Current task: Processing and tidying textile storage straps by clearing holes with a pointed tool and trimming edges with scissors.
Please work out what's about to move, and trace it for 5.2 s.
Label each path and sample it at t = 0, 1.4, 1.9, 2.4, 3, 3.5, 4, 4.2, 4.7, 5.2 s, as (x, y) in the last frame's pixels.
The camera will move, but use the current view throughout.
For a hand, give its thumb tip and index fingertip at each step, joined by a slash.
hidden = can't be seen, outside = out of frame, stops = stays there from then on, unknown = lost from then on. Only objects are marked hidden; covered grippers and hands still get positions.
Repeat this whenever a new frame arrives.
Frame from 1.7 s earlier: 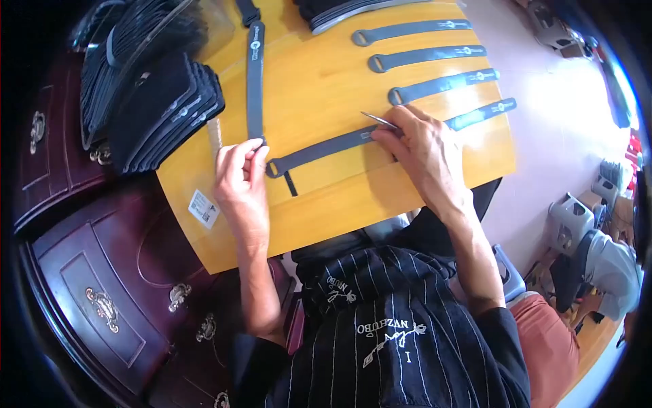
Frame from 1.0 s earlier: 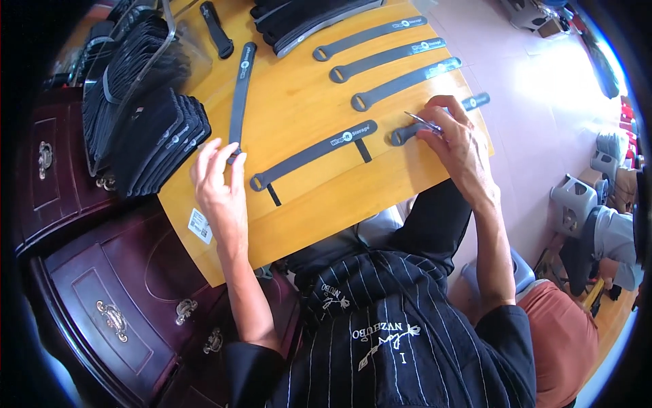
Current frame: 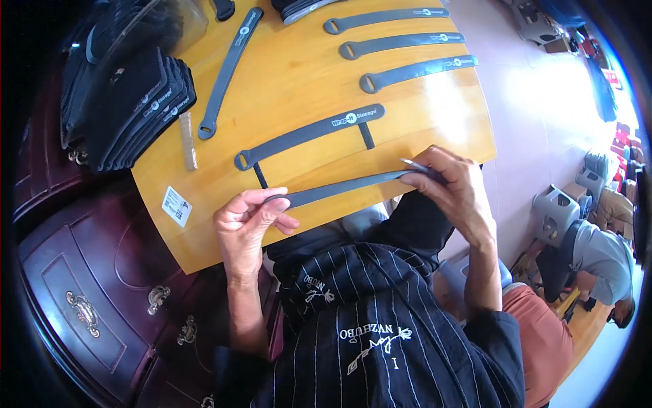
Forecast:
small pointed thread snips: (424, 169) (426, 120) (429, 118) (428, 118) (415, 125) (414, 124) (408, 121) (412, 119) (422, 109) (357, 124)
gray logo storage strap: (349, 185) (314, 145) (312, 147) (311, 146) (312, 146) (317, 149) (312, 146) stops
left hand: (280, 199)/(279, 191) (246, 175)/(237, 171) (249, 174)/(239, 172) (247, 172)/(238, 171) (239, 175)/(230, 176) unknown
right hand: (406, 181)/(414, 170) (396, 130)/(412, 132) (398, 127)/(412, 130) (396, 125)/(409, 128) (384, 129)/(397, 131) (383, 129)/(398, 128) (383, 125)/(395, 124) (386, 123)/(396, 118) (381, 119)/(395, 118) (348, 126)/(365, 120)

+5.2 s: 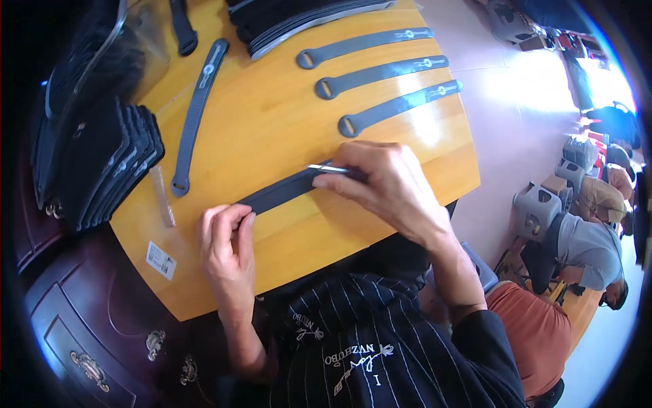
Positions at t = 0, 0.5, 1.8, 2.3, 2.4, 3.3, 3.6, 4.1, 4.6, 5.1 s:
small pointed thread snips: (339, 171) (425, 124) (424, 172) (414, 155) (414, 155) (411, 163) (407, 162) (400, 162) (405, 157) (398, 142)
gray logo storage strap: (401, 104) (417, 131) (304, 212) (296, 200) (296, 200) (296, 201) (299, 198) (298, 198) (301, 196) (294, 194)
left hand: (249, 217)/(245, 213) (296, 230)/(291, 222) (238, 243)/(230, 231) (233, 232)/(218, 226) (233, 231)/(218, 227) (227, 234)/(215, 233) (229, 231)/(215, 231) (228, 232)/(214, 231) (236, 228)/(227, 228) (223, 233)/(224, 228)
right hand: (330, 176)/(347, 165) (411, 135)/(417, 124) (394, 190)/(408, 184) (387, 173)/(400, 169) (386, 172)/(398, 169) (373, 173)/(383, 171) (373, 175)/(384, 170) (369, 171)/(384, 171) (376, 164)/(391, 165) (371, 158)/(387, 158)

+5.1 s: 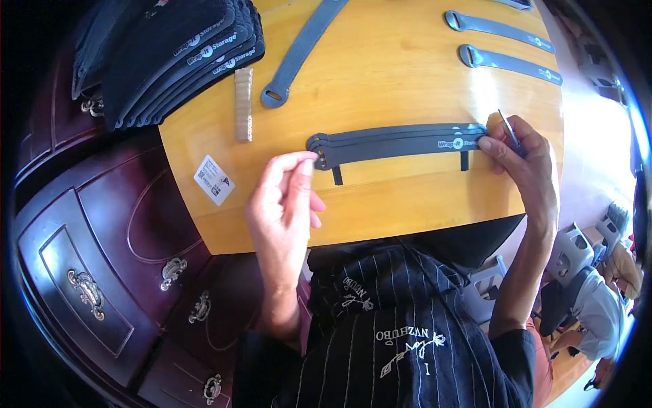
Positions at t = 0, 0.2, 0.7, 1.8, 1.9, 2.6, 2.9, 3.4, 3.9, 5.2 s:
small pointed thread snips: (511, 135) (513, 148) (506, 106) (511, 206) (512, 207) (522, 176) (522, 167) (522, 159) (524, 159) (512, 158)
gray logo storage strap: (512, 64) (512, 64) (512, 64) (422, 210) (421, 211) (409, 178) (407, 166) (406, 163) stops
left hand: (308, 166)/(309, 161) (326, 163)/(331, 152) (336, 140)/(348, 134) (351, 226)/(352, 210) (345, 224)/(346, 209) (316, 188)/(310, 170) (317, 177)/(307, 165) (318, 171)/(305, 162) (320, 167)/(309, 163) (311, 171)/(297, 164)
right hand: (484, 140)/(496, 145) (478, 143)/(490, 153) (484, 113)/(496, 110) (487, 213)/(499, 203) (487, 212)/(498, 203) (490, 184)/(503, 182) (494, 173)/(504, 173) (493, 166)/(504, 166) (493, 160)/(500, 161) (485, 153)/(493, 161)

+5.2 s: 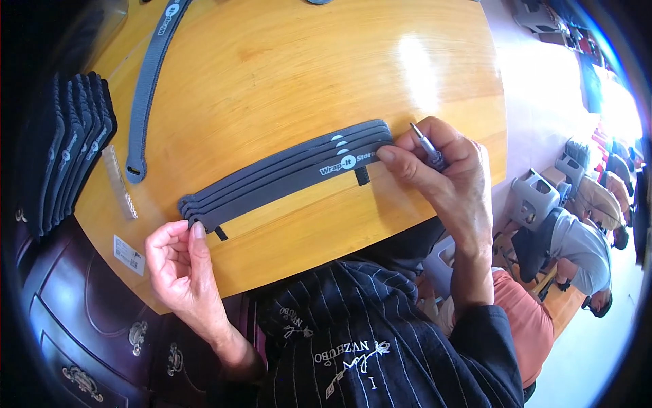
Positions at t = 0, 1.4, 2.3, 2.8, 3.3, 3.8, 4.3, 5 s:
small pointed thread snips: (428, 147) (428, 128) outside (442, 193) (432, 206) (442, 180) (439, 152) (434, 165)
gray logo storage strap: outside outside outside (399, 183) (312, 242) (297, 220) (283, 198) (279, 201)
left hand: (198, 228)/(183, 225) (194, 223)/(196, 221) (178, 205)/(192, 188) (257, 261)/(231, 220) (242, 263)/(238, 246) (208, 250)/(199, 231) (203, 234)/(188, 229) (196, 235)/(184, 233)
right hand: (387, 152)/(403, 156) (386, 139)/(399, 136) (376, 11)/(393, 9) (410, 187)/(419, 170) (401, 219)/(416, 206) (409, 197)/(420, 191) (399, 167)/(413, 162) (383, 167)/(395, 166)

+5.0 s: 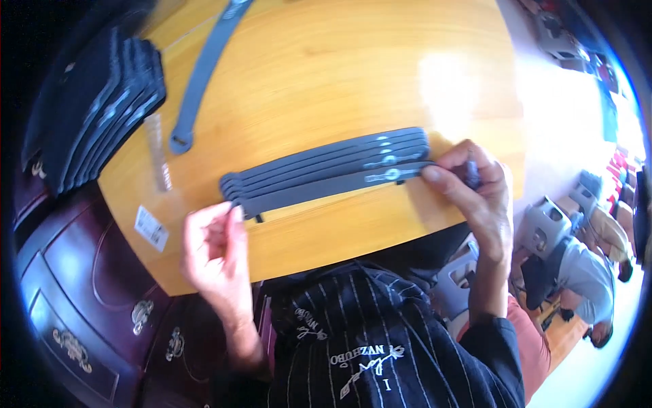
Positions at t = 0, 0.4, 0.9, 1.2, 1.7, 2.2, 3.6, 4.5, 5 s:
small pointed thread snips: (472, 173) (467, 166) (462, 163) (460, 161) (457, 157) (468, 140) (448, 162) (463, 273) (453, 264)
gray logo storage strap: (332, 187) (338, 181) (340, 180) (340, 180) (334, 183) (334, 177) (333, 169) stops
gray logo storage strap: (205, 65) (205, 65) (205, 65) (205, 65) (205, 65) (205, 65) (229, 47) (333, 332) (336, 312)
right hand: (428, 170)/(438, 170) (426, 168)/(440, 168) (424, 167)/(439, 168) (424, 167)/(440, 168) (420, 162)/(438, 162) (429, 152)/(443, 153) (420, 167)/(436, 173) (448, 288)/(435, 294) (463, 278)/(450, 265)

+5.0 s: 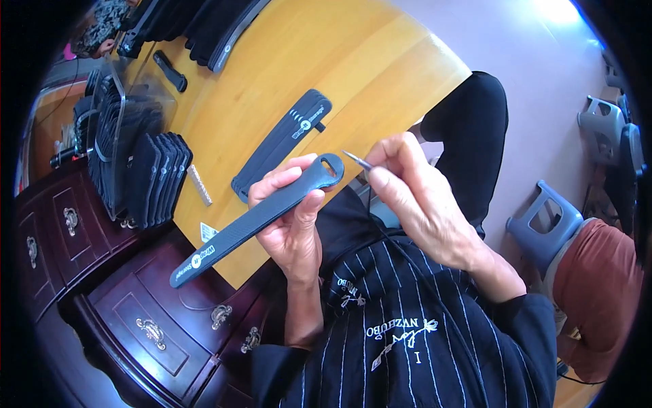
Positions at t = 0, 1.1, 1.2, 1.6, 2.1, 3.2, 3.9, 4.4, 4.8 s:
small pointed thread snips: (365, 165) (346, 178) (356, 172) (347, 194) (342, 190) (323, 156) (328, 150) (334, 148) (330, 140)
gray logo storage strap: (255, 219) (267, 239) (277, 240) (266, 232) (278, 257) (288, 240) (305, 235) (320, 230) (304, 237)
left hand: (318, 193)/(292, 170) (329, 194)/(288, 183) (339, 199)/(300, 186) (324, 195)/(284, 182) (318, 199)/(282, 191) (311, 164)/(280, 161) (312, 156)/(297, 158) (318, 150)/(309, 156) (328, 167)/(317, 170)
right hand: (377, 171)/(380, 171) (362, 193)/(356, 172) (366, 186)/(363, 166) (364, 207)/(358, 187) (358, 202)/(353, 182) (333, 165)/(336, 154) (333, 156)/(329, 146) (331, 152)/(332, 141) (335, 145)/(328, 125)

